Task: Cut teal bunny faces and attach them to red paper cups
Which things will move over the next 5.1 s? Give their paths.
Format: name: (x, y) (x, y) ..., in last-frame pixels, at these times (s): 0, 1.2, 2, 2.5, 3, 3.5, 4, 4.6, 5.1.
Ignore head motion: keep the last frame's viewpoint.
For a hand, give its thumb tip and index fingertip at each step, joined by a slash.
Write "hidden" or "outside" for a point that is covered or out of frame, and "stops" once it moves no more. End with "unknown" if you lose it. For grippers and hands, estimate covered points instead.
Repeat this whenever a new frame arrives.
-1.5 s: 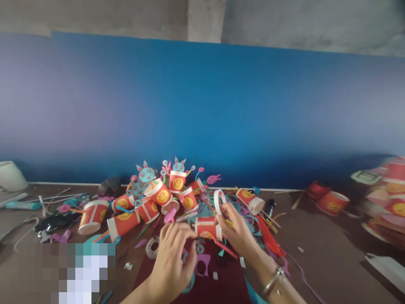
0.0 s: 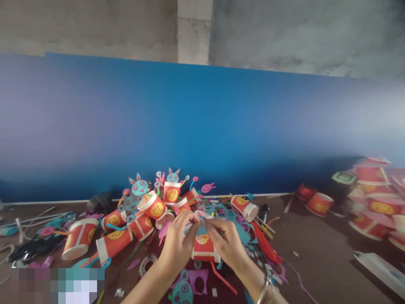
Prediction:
red paper cup with straw arms: (204, 246) (204, 246) (208, 233) (210, 234) (213, 236) (207, 258) (212, 280) (202, 247) (206, 248)
left hand: (198, 222)/(198, 229) (199, 231)/(201, 218) (212, 245)/(202, 220) (213, 247)/(205, 221) (218, 254)/(208, 224) (212, 235)/(209, 233) (215, 243)/(212, 246) (203, 225)/(201, 228) (200, 228)/(203, 232)
right hand: (206, 223)/(213, 241) (210, 223)/(208, 227) (222, 215)/(222, 198) (221, 216)/(220, 211) (221, 215)/(222, 221) (210, 230)/(213, 234) (216, 241)/(216, 238) (220, 213)/(219, 218) (208, 227)/(208, 237)

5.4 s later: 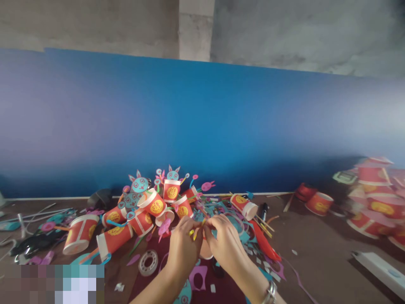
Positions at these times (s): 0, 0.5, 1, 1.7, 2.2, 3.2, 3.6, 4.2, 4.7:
red paper cup with straw arms: (206, 246) (207, 248) (207, 248) (206, 247) (199, 244) (185, 225) (185, 227) (190, 244) (188, 245)
teal bunny face cutout: (185, 293) (185, 293) (185, 293) (185, 293) (185, 293) (185, 293) (178, 299) (203, 260) hidden
left hand: (200, 227)/(203, 230) (201, 227)/(204, 231) (200, 228)/(204, 231) (199, 228)/(204, 231) (198, 224)/(200, 223) (183, 204)/(180, 204) (186, 206)/(183, 206) (196, 218)/(194, 217) (195, 221)/(194, 222)
right hand: (208, 225)/(206, 234) (208, 226)/(206, 235) (209, 225)/(209, 238) (209, 225)/(208, 236) (218, 218)/(217, 226) (200, 261)/(193, 263) (186, 287)/(182, 282) (202, 248)/(197, 249) (235, 209)/(228, 215)

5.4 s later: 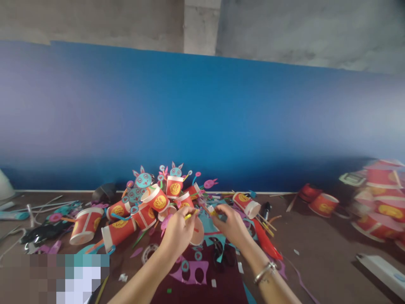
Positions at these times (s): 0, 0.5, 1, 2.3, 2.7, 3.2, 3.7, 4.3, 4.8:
red paper cup with straw arms: (196, 234) (199, 238) (199, 236) (192, 247) (195, 248) (197, 256) (199, 258) (200, 252) (198, 252)
yellow utility knife: (216, 214) (207, 219) (205, 219) (212, 218) (215, 231) stops
left hand: (196, 215)/(200, 216) (197, 220)/(202, 215) (197, 218)/(203, 216) (200, 221)/(202, 226) (199, 225)/(203, 229) (203, 233)/(208, 232) (208, 235)/(210, 233) (210, 226)/(208, 229) (212, 227)/(209, 231)
right hand: (214, 216)/(213, 215) (205, 223)/(205, 226) (205, 221)/(203, 225) (211, 217)/(210, 217) (224, 212)/(218, 209) (211, 220)/(208, 213) (211, 222)/(206, 216) (208, 224)/(208, 223) (208, 225)/(208, 227)

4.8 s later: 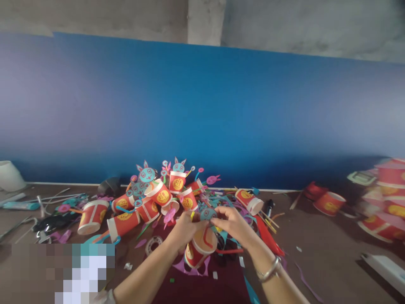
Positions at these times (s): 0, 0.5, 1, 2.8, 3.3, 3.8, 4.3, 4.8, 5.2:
red paper cup with straw arms: (201, 246) (195, 226) (200, 230) (205, 239) (200, 238) (199, 239) (195, 235) (181, 216) (185, 236)
teal bunny face cutout: (208, 215) (190, 198) (198, 200) (205, 205) (201, 206) (201, 210) (198, 207) (179, 189) (191, 204)
left hand: (215, 222)/(211, 225) (195, 200)/(194, 201) (201, 206)/(201, 201) (205, 206)/(207, 209) (199, 201)/(201, 205) (205, 216)/(204, 213) (202, 209)/(202, 209) (184, 193)/(183, 191) (193, 204)/(194, 204)
right hand: (210, 220)/(210, 222) (222, 201)/(213, 203) (217, 204)/(215, 211) (209, 212)/(209, 215) (211, 212)/(209, 207) (210, 215)/(209, 207) (209, 212)/(208, 205) (209, 215)/(204, 219) (219, 226)/(213, 227)

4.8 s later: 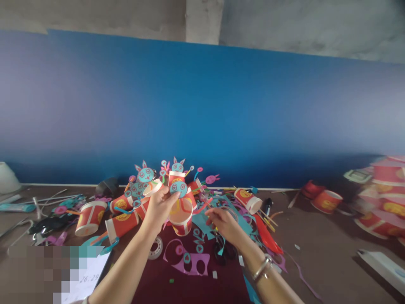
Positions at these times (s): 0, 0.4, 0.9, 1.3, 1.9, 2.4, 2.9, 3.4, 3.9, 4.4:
red paper cup with straw arms: (181, 217) (185, 237) (180, 272) (172, 276) (160, 286) stops
teal bunny face cutout: (178, 189) (191, 204) (190, 230) (185, 236) hidden hidden hidden (176, 254) stops
thin white tape roll: hidden hidden hidden (229, 212) (208, 202) (205, 206) (205, 211) (218, 210) (228, 215) (228, 215)
left hand: (183, 193)/(182, 191) (193, 204)/(193, 204) (185, 229)/(195, 217) (182, 230)/(189, 229) (202, 224)/(211, 202) (203, 217)/(206, 214) (202, 216)/(206, 220) (194, 200)/(191, 203) (196, 206)/(197, 208) (195, 209)/(197, 205)
right hand: (209, 215)/(204, 218) (218, 225)/(213, 227) (219, 221)/(217, 219) (227, 223)/(223, 225) (208, 212)/(208, 215) (207, 213)/(204, 219) (207, 215)/(205, 222) (217, 214)/(217, 222) (204, 228)/(200, 228) (206, 239)/(201, 240)

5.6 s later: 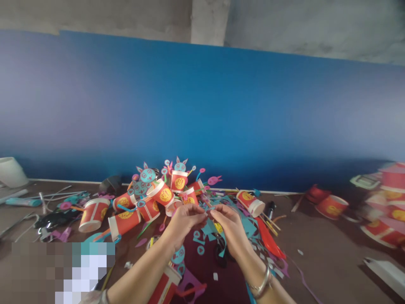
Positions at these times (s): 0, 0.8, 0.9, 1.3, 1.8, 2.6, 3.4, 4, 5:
left hand: (210, 214)/(203, 213) (210, 216)/(201, 213) (210, 215)/(201, 213) (209, 214)/(204, 214) (207, 214)/(205, 221) (206, 213)/(203, 211) (207, 215)/(203, 226) (203, 219)/(201, 226) (202, 222)/(200, 228)
right hand: (211, 210)/(212, 214) (210, 211)/(211, 216) (209, 212)/(211, 216) (210, 212)/(210, 217) (208, 215)/(210, 222) (211, 214)/(210, 218) (212, 215)/(208, 217) (210, 216)/(206, 219) (211, 217)/(207, 220)

